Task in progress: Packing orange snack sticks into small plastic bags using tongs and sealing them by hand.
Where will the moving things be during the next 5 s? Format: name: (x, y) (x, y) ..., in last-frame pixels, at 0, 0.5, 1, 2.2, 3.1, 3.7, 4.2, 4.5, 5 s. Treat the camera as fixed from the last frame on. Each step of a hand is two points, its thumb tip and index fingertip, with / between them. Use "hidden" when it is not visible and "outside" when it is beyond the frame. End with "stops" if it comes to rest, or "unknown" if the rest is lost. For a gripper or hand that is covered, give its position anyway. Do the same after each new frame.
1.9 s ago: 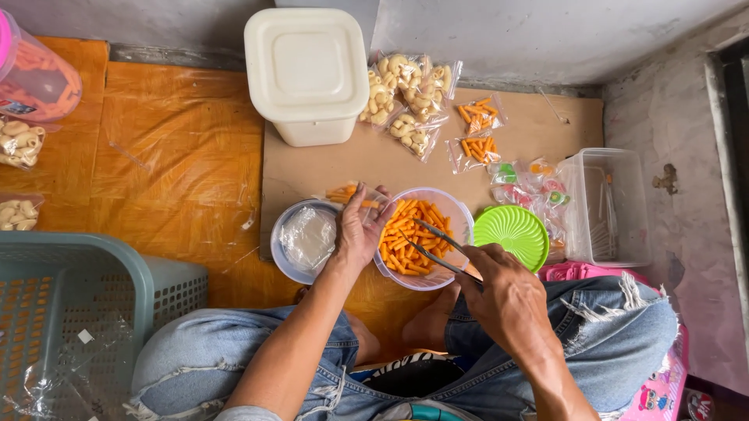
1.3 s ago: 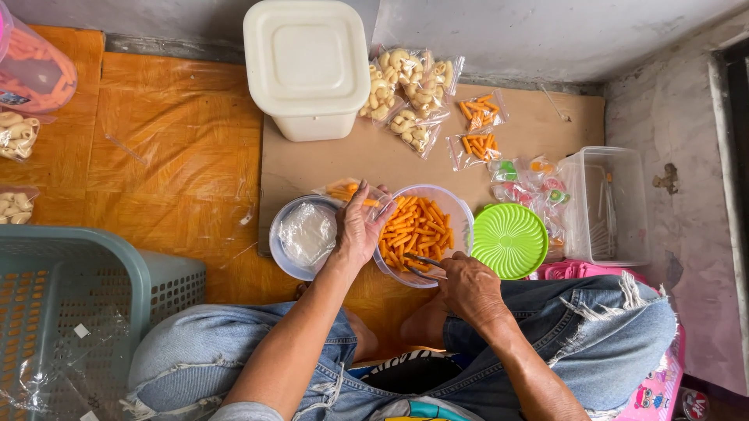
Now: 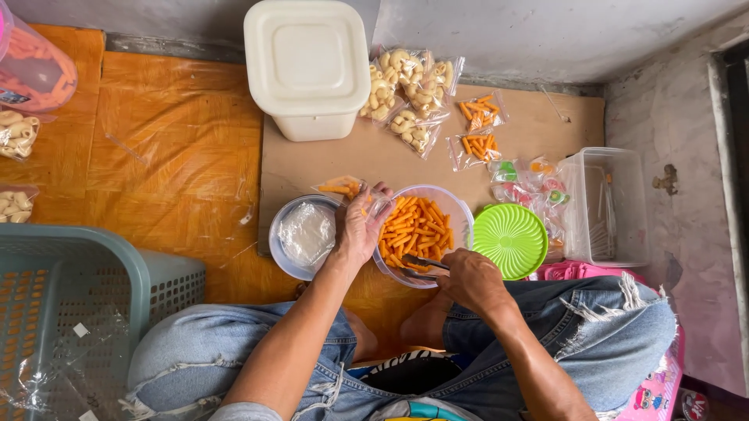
metal tongs: (429, 268) (445, 253) (448, 246) (428, 241) (424, 231) (424, 256) (437, 251) (417, 226) (430, 245)
small clear zip bag of orange sticks: (351, 192) (354, 192) (346, 190) (361, 197) (363, 194) (351, 192) (347, 191) (367, 197) (361, 192)
right hand: (440, 278)/(441, 263) (459, 276)/(457, 249) (462, 271)/(464, 246) (461, 259)/(451, 243) (447, 261)/(451, 235) (445, 270)/(440, 261) (462, 269)/(458, 254) (449, 256)/(440, 236) (424, 268)/(444, 238)

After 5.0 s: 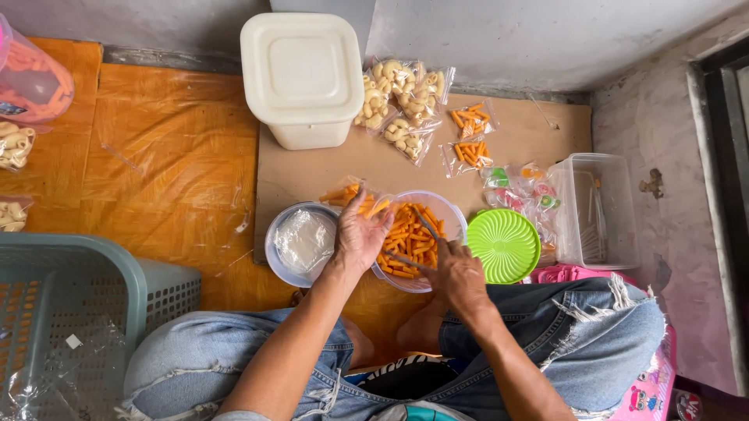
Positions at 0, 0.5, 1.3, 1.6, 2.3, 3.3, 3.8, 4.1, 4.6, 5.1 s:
metal tongs: (426, 250) (436, 264) stops
small clear zip bag of orange sticks: (357, 199) (377, 200) (443, 202) (444, 211) (416, 227) (424, 213) stops
left hand: (364, 189)/(368, 192) (409, 193)/(413, 193) (428, 209)/(424, 177) (422, 214)/(420, 186) (424, 201)/(406, 174) (434, 214)/(417, 184) (428, 220)/(419, 192) (421, 215)/(409, 187) (410, 205)/(398, 178) (410, 196)/(404, 181)
right hand: (420, 273)/(440, 243) (411, 217)/(413, 225) (497, 198)/(503, 196) (494, 200)/(495, 199) (454, 206)/(460, 199) (440, 212)/(453, 203) (433, 215)/(446, 208) (440, 213)/(456, 207) (453, 203)/(468, 200) (459, 198)/(465, 195)

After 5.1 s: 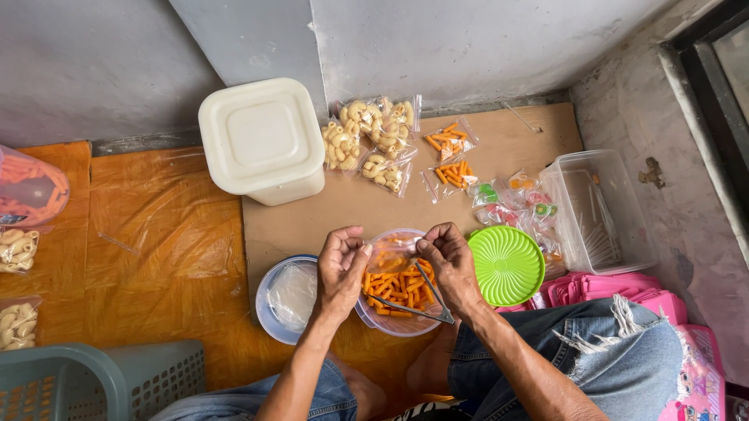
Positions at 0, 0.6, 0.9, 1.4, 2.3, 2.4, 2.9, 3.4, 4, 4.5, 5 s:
metal tongs: (421, 299) (421, 299) (421, 299) (421, 299) (408, 298) (409, 299) (427, 288) (369, 352) (328, 330) (366, 335) (393, 319)
small clear zip bag of orange sticks: (393, 257) (383, 265) (381, 265) (440, 226) (470, 180) stops
small clear zip bag: hidden hidden hidden hidden (289, 293) (290, 293) (290, 296) (291, 294) (292, 296) (285, 270) (344, 278)
left hand: (368, 248)/(361, 232) (368, 246)/(362, 233) (363, 242)/(359, 237) (334, 233)/(326, 226) (327, 315)/(321, 300) (324, 316)/(319, 303) (320, 316)/(320, 306) (316, 309)/(312, 306) (280, 298)/(287, 292) (291, 278)/(286, 264) (342, 279)/(345, 273)
right hand: (418, 242)/(424, 238) (403, 254)/(415, 242) (412, 251)/(406, 237) (449, 220)/(448, 233) (423, 328)/(427, 305) (422, 328)/(429, 304) (454, 318)/(452, 279) (400, 380)/(393, 357) (355, 350)/(352, 346) (388, 371)/(389, 344) (411, 349)/(415, 324)

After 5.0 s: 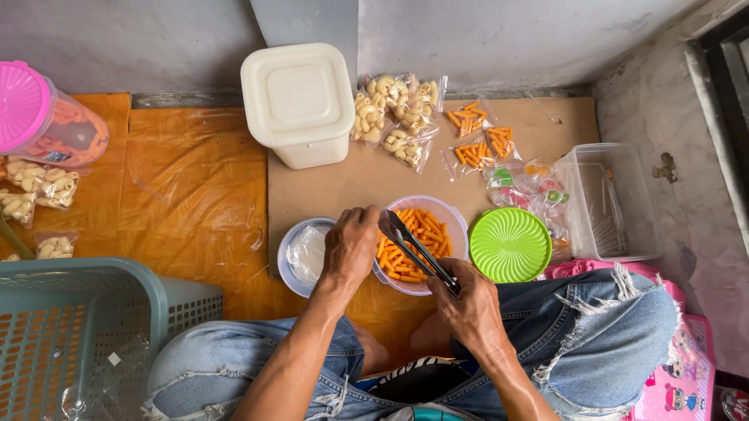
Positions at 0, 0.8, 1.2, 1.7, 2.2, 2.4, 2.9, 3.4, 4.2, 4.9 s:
metal tongs: (419, 251) (393, 260) (401, 255) (405, 261) (393, 254) (389, 238) (402, 262) (430, 237) (441, 258) (403, 232)
small clear zip bag: (372, 222) (346, 217) (343, 205) (346, 201) (357, 213) (369, 218) (322, 202) (330, 201) (328, 201) (361, 192)
left hand: (370, 224)/(373, 218) (326, 202)/(347, 177) (351, 200)/(357, 184) (368, 197)/(352, 171) (378, 207)/(371, 209) (400, 224)/(392, 207) (331, 189)/(346, 192) (354, 195)/(348, 192) (347, 194)/(342, 190) (365, 209)/(383, 206)
right hand: (432, 282)/(437, 263) (422, 288)/(416, 283) (424, 284)/(421, 275) (421, 292)/(426, 261) (405, 280)/(411, 258) (404, 273)/(411, 250) (430, 296)/(425, 269) (458, 256)/(447, 239) (469, 295)/(464, 275) (422, 263)/(422, 257)

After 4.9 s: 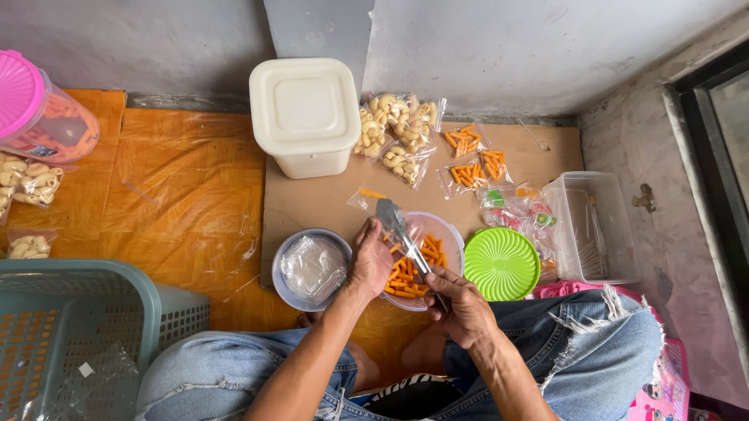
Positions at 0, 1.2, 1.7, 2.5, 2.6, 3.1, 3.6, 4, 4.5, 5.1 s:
metal tongs: (410, 248) (413, 244) (422, 255) (406, 256) (409, 253) (417, 257) (423, 260) (396, 247) (421, 262) (420, 243)
small clear zip bag: (372, 206) (342, 225) (345, 227) (350, 226) (341, 223) (344, 223) (343, 223) (361, 226) (344, 217) (349, 220)
left hand: (377, 223)/(392, 221) (344, 205)/(350, 216) (329, 203)/(348, 210) (346, 205)/(355, 211) (333, 204)/(346, 210) (337, 204)/(347, 211) (332, 205)/(352, 212) (364, 209)/(376, 216) (336, 205)/(349, 212) (338, 203)/(351, 215)
right hand: (427, 279)/(427, 273) (439, 262)/(426, 252) (452, 283)/(451, 262) (427, 286)/(428, 258) (437, 282)/(436, 257) (447, 274)/(431, 262) (465, 282)/(452, 263) (430, 263)/(415, 246) (452, 292)/(449, 267) (443, 260)/(435, 249)

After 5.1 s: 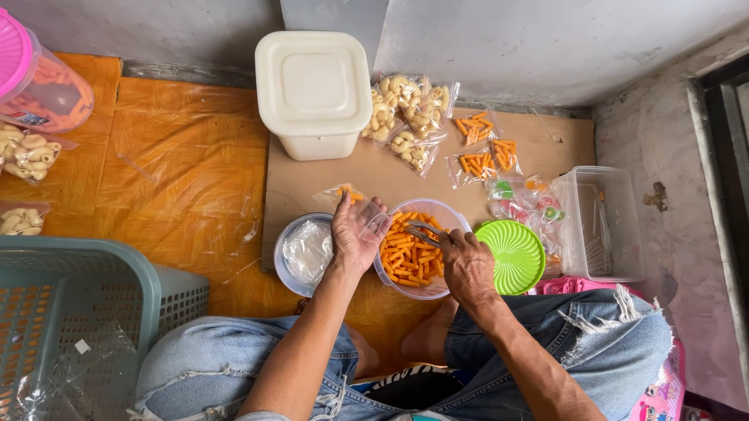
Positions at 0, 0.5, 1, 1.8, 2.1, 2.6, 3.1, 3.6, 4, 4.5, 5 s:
metal tongs: (428, 234) (426, 258) (432, 253) (431, 228) (432, 228) (438, 238) (408, 243) (441, 253) (433, 246) (440, 276) (408, 256)
left hand: (347, 190)/(359, 202) (340, 194)/(367, 202) (346, 196)/(362, 198) (349, 193)/(360, 199) (350, 193)/(361, 200) (347, 194)/(357, 201) (364, 198)/(376, 200) (351, 196)/(357, 197) (353, 197)/(359, 197) (332, 197)/(354, 194) (349, 199)/(375, 187)
right hand: (451, 253)/(443, 241) (465, 287)/(458, 264) (461, 287)/(464, 259) (453, 247)/(447, 231) (452, 249)/(449, 234) (471, 267)/(461, 243) (446, 266)/(437, 242) (463, 284)/(463, 258) (455, 273)/(454, 250) (477, 313)/(476, 284) (425, 284)/(430, 255)

